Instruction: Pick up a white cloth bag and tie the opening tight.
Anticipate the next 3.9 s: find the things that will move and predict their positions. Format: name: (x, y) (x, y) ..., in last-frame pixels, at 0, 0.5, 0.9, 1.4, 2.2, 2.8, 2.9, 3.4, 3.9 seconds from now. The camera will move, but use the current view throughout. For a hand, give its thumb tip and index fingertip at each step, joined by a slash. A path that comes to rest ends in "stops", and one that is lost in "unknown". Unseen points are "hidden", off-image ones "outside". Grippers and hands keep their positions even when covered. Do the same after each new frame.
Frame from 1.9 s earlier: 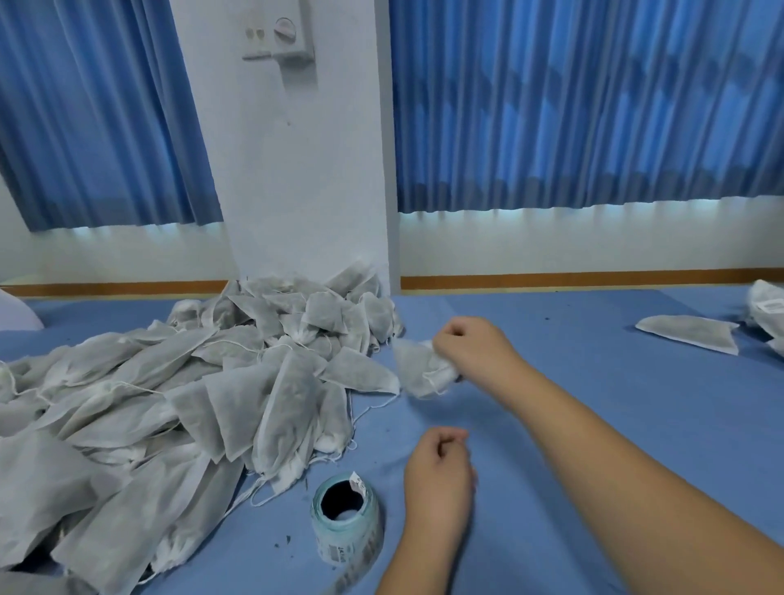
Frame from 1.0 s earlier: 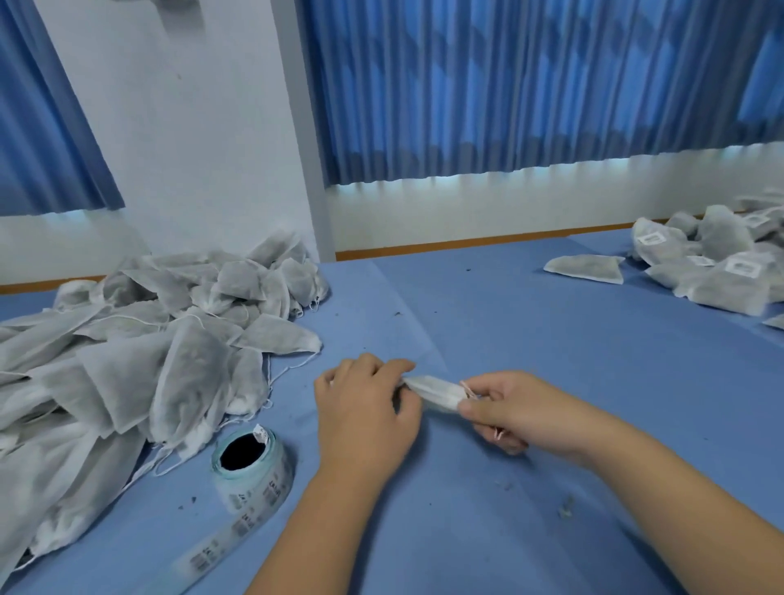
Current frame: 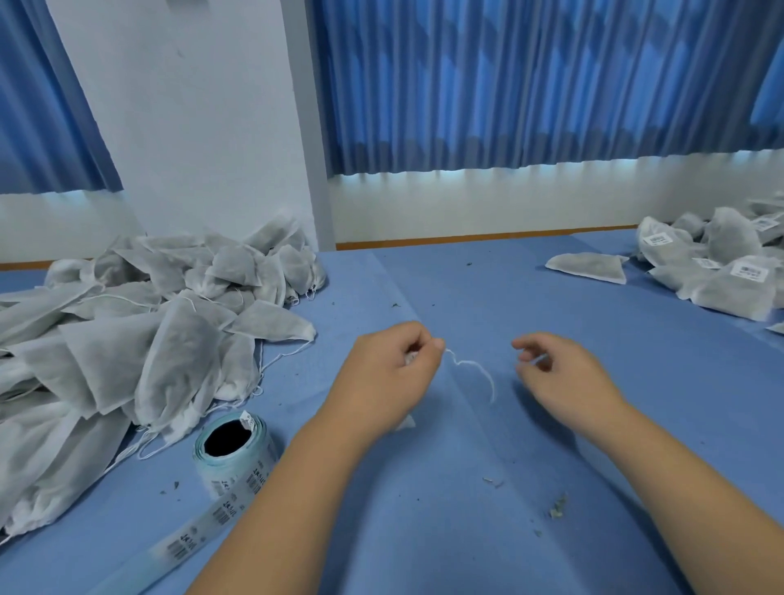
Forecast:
white cloth drawstring bag: (405, 422) (322, 392) (354, 425) (429, 430) (404, 448) (405, 445) (405, 447) (409, 455) (411, 453)
left hand: (436, 342)/(429, 368) (469, 365)/(433, 373) (474, 400)/(476, 424) (461, 369)/(479, 383) (445, 374)/(451, 392) (439, 378)/(444, 391) (443, 380)/(446, 393) (459, 397)/(459, 408) (461, 396)/(448, 409)
right hand: (524, 363)/(510, 349) (480, 370)/(481, 394) (486, 363)/(483, 381) (464, 368)/(463, 389) (456, 388)/(450, 402) (447, 382)/(446, 396) (448, 383)/(450, 397) (462, 391)/(464, 401) (470, 403)/(469, 409)

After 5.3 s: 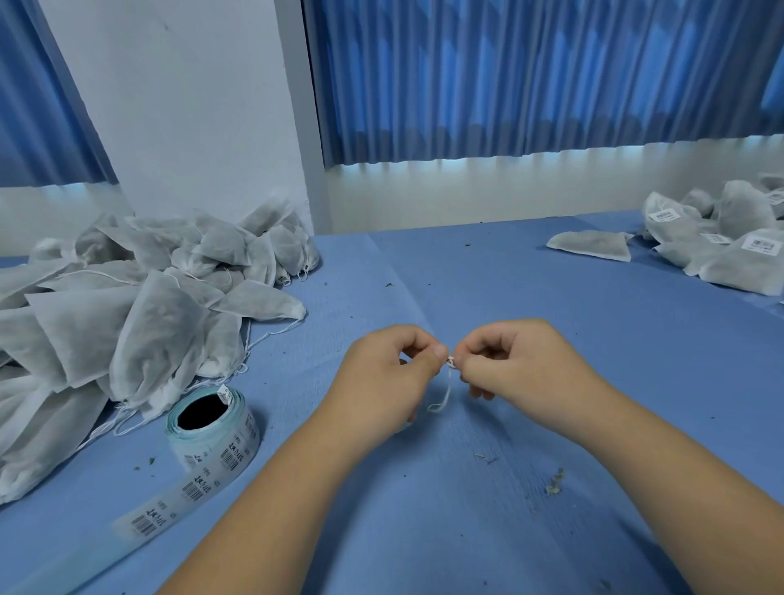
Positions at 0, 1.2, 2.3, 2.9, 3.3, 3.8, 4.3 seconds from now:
white cloth drawstring bag: (409, 420) (401, 420) (411, 416) (309, 406) (319, 403) (465, 398) (450, 389)
left hand: (440, 348)/(447, 367) (435, 346)/(435, 370) (442, 334)/(455, 357) (423, 327)/(421, 347) (449, 348)/(442, 358) (458, 375)/(461, 372) (451, 350)/(433, 369)
right hand: (450, 359)/(447, 369) (448, 360)/(447, 368) (467, 327)/(482, 334) (473, 328)/(486, 350) (499, 323)/(529, 333) (551, 276)/(563, 287) (468, 318)/(474, 322)

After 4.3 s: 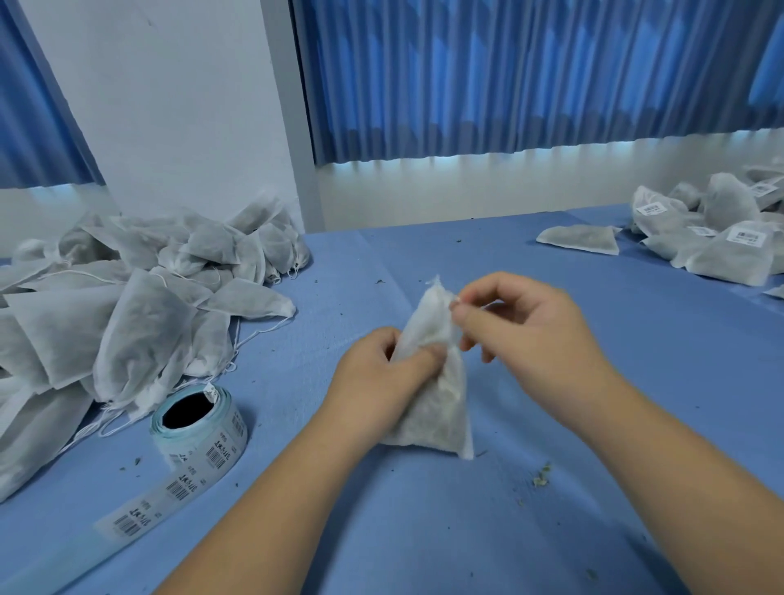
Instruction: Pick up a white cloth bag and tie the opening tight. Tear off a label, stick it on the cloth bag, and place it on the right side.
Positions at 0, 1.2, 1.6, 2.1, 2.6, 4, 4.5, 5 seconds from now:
white cloth drawstring bag: (436, 383) (436, 381) (439, 384) (425, 383) (403, 385) (161, 492) (171, 494) (175, 493)
blue roll of barcode labels: (197, 426) (197, 426) (197, 426) (197, 426) (197, 426) (236, 380) (266, 362) (266, 362)
white barcode label: (134, 520) (134, 520) (134, 520) (134, 520) (134, 520) hidden hidden (186, 441)
left hand: (438, 344)/(420, 363) (420, 336)/(428, 346) (426, 341)/(432, 350) (413, 340)/(417, 356) (413, 325)/(413, 351) (131, 419)/(131, 458) (136, 423)/(133, 464) (144, 425)/(152, 458)
right hand: (453, 312)/(458, 315) (447, 321)/(457, 329) (455, 320)/(462, 307) (440, 348)/(427, 324) (419, 373)/(422, 379) (247, 389)/(254, 378) (184, 437)/(172, 412) (214, 427)/(193, 434)

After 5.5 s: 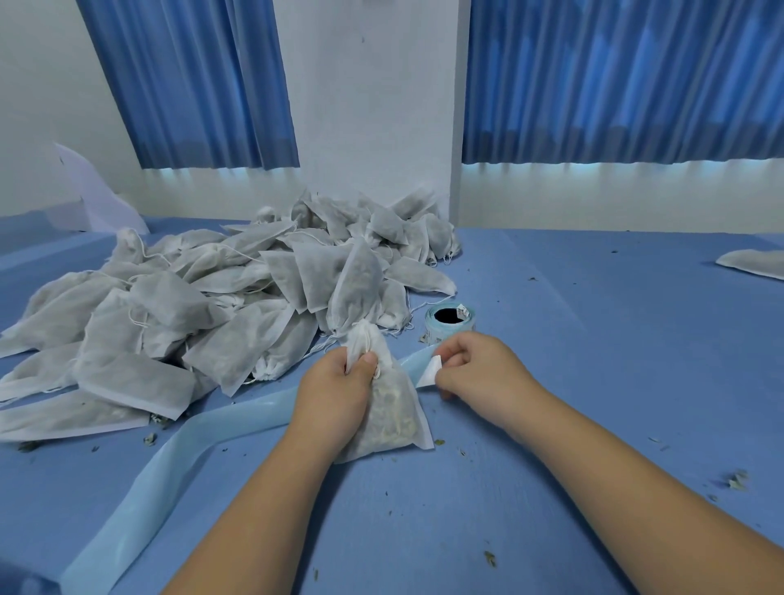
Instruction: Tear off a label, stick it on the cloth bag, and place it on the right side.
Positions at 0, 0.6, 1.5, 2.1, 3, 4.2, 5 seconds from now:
white cloth drawstring bag: (388, 402) (394, 400) (547, 412) (535, 412) (535, 400) (519, 369) outside
white barcode label: (430, 373) (465, 371) (586, 311) (560, 344) (559, 356) (521, 327) outside
left hand: (365, 349)/(371, 371) (377, 344)/(375, 365) (577, 371)/(579, 368) (571, 371)/(589, 368) (561, 335)/(561, 354) (529, 312)/(550, 340) outside
right hand: (441, 376)/(431, 362) (482, 377)/(456, 357) (592, 331)/(586, 310) (597, 346)/(575, 339) (554, 358)/(563, 369) (549, 368)/(538, 359) outside

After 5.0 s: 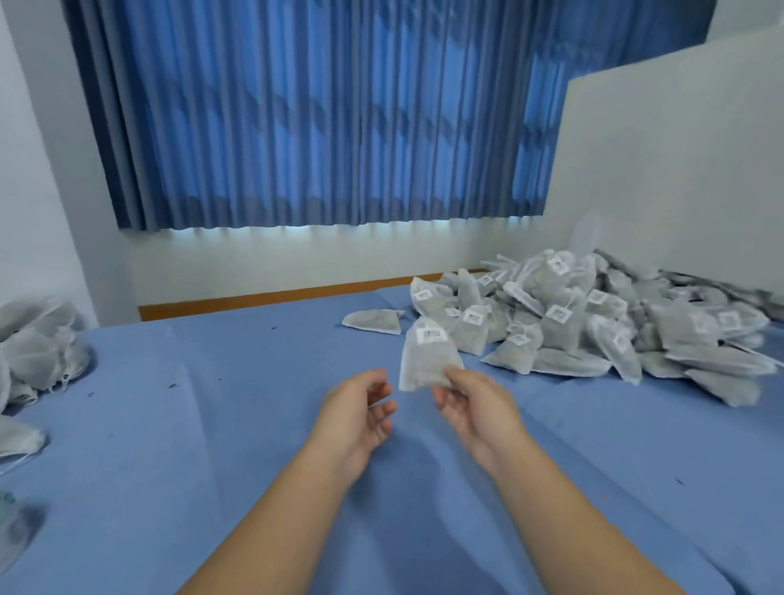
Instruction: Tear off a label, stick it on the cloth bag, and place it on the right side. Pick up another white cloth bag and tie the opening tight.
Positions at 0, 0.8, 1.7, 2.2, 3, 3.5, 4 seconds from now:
white cloth drawstring bag: (428, 357) (455, 324) stops
white cloth drawstring bag: (15, 437) (15, 437) (19, 434) (31, 418) (195, 403) (177, 429) (193, 475)
white barcode label: (430, 335) (464, 307) stops
left hand: (387, 379)/(386, 382) (125, 417)/(127, 419) outside outside/(3, 448) (139, 473)/(170, 427) (141, 472)/(147, 482) (186, 464)/(202, 459)
right hand: (441, 373)/(443, 371) (161, 426)/(153, 431) (94, 471)/(79, 476) (90, 469)/(76, 475) (169, 430)/(158, 425) (158, 445)/(144, 457) (186, 464)/(182, 480)

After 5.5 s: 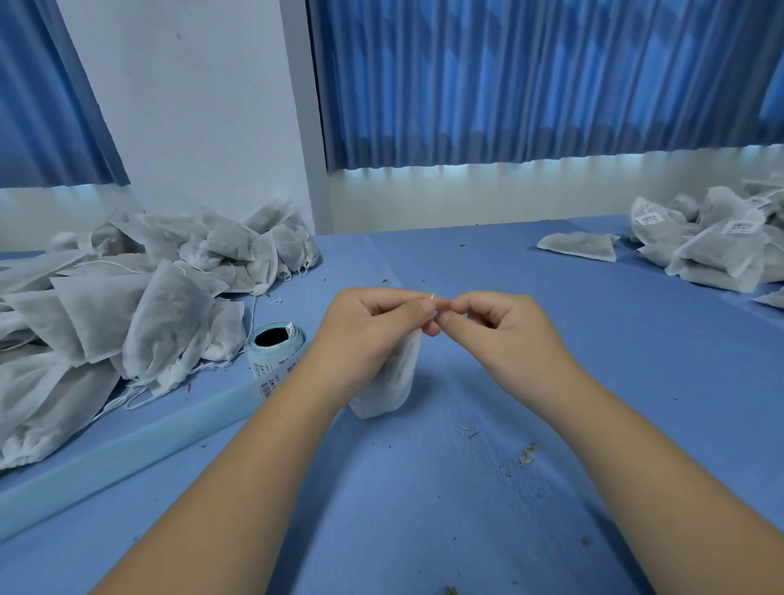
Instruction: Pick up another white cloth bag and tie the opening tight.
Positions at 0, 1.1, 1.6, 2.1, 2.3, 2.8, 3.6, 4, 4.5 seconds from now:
white cloth drawstring bag: (390, 378) (377, 422) (376, 433) (369, 444) (369, 444) (368, 449) (373, 439) stops
left hand: (431, 304)/(449, 311) (415, 329)/(410, 337) (429, 335)/(427, 344) (438, 351)/(435, 362) (441, 354)/(441, 362) (448, 360)/(441, 367) (447, 340)/(440, 353) (447, 337)/(441, 352) (441, 334)/(436, 347)
right hand: (437, 309)/(433, 329) (456, 335)/(445, 326) (433, 327)/(438, 342) (439, 342)/(445, 352) (443, 347)/(445, 357) (450, 352)/(448, 358) (447, 342)/(444, 326) (448, 345)/(440, 328) (447, 344)/(442, 356)

